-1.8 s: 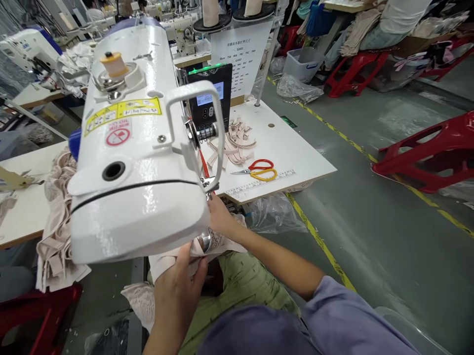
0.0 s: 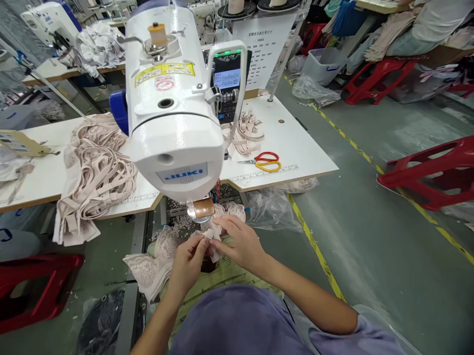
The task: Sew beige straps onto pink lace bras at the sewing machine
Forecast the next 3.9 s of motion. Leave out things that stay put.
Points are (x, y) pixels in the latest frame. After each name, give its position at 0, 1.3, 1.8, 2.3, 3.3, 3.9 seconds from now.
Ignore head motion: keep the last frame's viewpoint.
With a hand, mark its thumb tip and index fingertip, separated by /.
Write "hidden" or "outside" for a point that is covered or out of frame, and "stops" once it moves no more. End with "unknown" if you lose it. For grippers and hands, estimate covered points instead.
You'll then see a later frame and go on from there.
red and yellow scissors: (263, 162) (260, 171) (233, 248) (233, 250) (221, 255) (255, 142)
pink lace bra piece: (216, 229) (213, 228) (214, 228) (213, 231) (207, 232) (207, 239)
left hand: (208, 239)/(212, 253) (200, 232)/(203, 239) (199, 231)/(202, 242) (196, 237)/(200, 248) (196, 235)/(198, 249) (207, 243)/(213, 251)
right hand: (213, 239)/(208, 225) (267, 173)/(262, 167) (239, 258)/(231, 241) (241, 256)/(231, 243) (232, 258)/(223, 246) (226, 234)/(217, 223)

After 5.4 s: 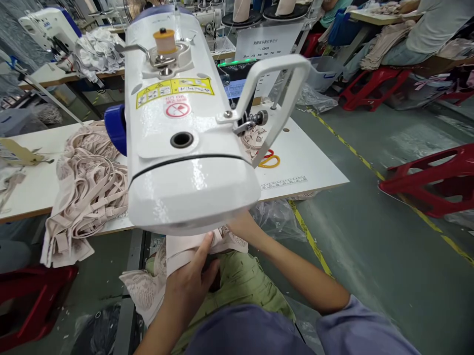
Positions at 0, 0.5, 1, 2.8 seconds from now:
pink lace bra piece: (200, 247) (200, 248) (200, 247) (220, 258)
left hand: (216, 262)/(210, 233) (212, 257)/(206, 230) (209, 257)/(204, 231) (257, 309)/(234, 265)

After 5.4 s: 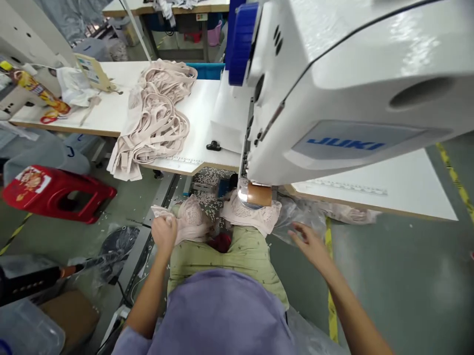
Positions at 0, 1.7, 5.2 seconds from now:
pink lace bra piece: (185, 219) (273, 251) (263, 228)
left hand: (180, 219)/(177, 217) (266, 229)/(260, 234) (256, 197)/(263, 190)
right hand: (280, 230)/(280, 225) (379, 113)/(373, 117) unknown

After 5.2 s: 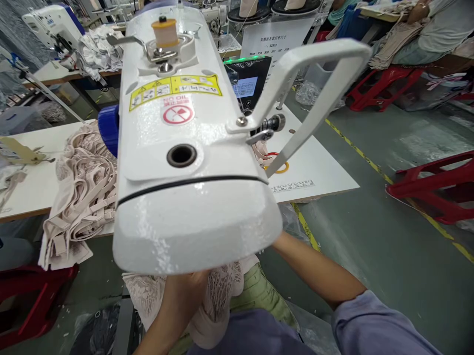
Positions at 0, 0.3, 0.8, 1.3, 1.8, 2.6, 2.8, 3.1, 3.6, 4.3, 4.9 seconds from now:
pink lace bra piece: (221, 294) (220, 293) (220, 288) (224, 264) (230, 263) (227, 266) (223, 262) (223, 264) (223, 264) (216, 264) (220, 262)
left hand: (208, 252)/(216, 236) (210, 250)/(216, 237) (210, 250)/(216, 237) (203, 254)/(207, 245) (215, 258)/(216, 249) (202, 253)/(205, 239) (202, 251)/(206, 238) (201, 249)/(206, 236) (201, 248)/(207, 236) (191, 249)/(192, 239) (199, 246)/(200, 236)

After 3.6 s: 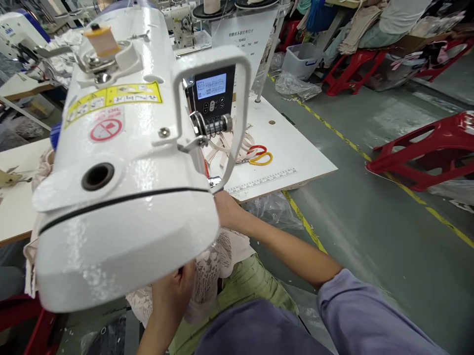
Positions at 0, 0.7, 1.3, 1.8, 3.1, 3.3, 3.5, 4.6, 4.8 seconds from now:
pink lace bra piece: (213, 264) (207, 265) (211, 263) (210, 267) (222, 261) (223, 260) (227, 266) (226, 301) (225, 322)
beige bra strap: hidden (198, 229) (198, 227) (195, 229) (277, 217) (283, 228) (249, 246) (224, 274) (212, 292)
left hand: (190, 252)/(196, 239) (180, 254)/(182, 244) (188, 250)/(189, 239) (188, 250)/(182, 242) unknown
right hand: (196, 206)/(192, 205) (195, 204)/(190, 201) (197, 204)/(193, 201) (201, 205)/(198, 204) (315, 185)/(318, 194) (305, 188)/(308, 194) (248, 236)/(254, 233) (223, 283)/(222, 283) (220, 318)/(217, 317)

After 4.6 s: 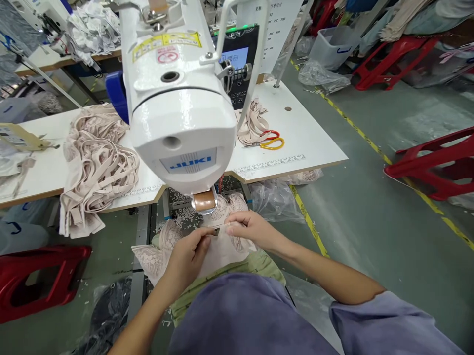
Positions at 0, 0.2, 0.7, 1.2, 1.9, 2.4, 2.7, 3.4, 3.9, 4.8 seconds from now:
pink lace bra piece: (224, 247) (221, 260) (230, 261) (223, 254) (222, 245) (223, 247) (223, 247) (225, 227) (220, 224) (223, 221)
beige bra strap: (224, 227) (212, 239) (210, 244) (211, 236) (212, 226) (217, 229) (221, 231) (209, 201) (208, 200) hidden
left hand: (207, 238)/(213, 233) (206, 243)/(209, 244) (206, 248)/(207, 253) (207, 232)/(210, 233) (204, 232)/(210, 231) (208, 236)/(215, 234) (211, 235)/(216, 235) (197, 215)/(199, 211) (187, 217)/(200, 205) (198, 215)/(204, 202)
right hand: (222, 232)/(222, 234) (218, 256)/(215, 256) (215, 261)/(217, 262) (215, 245)/(217, 252) (219, 225)/(215, 227) (219, 232)/(221, 241) (221, 235)/(217, 238) (212, 205)/(216, 211) (209, 200)/(209, 202) (215, 198)/(206, 188)

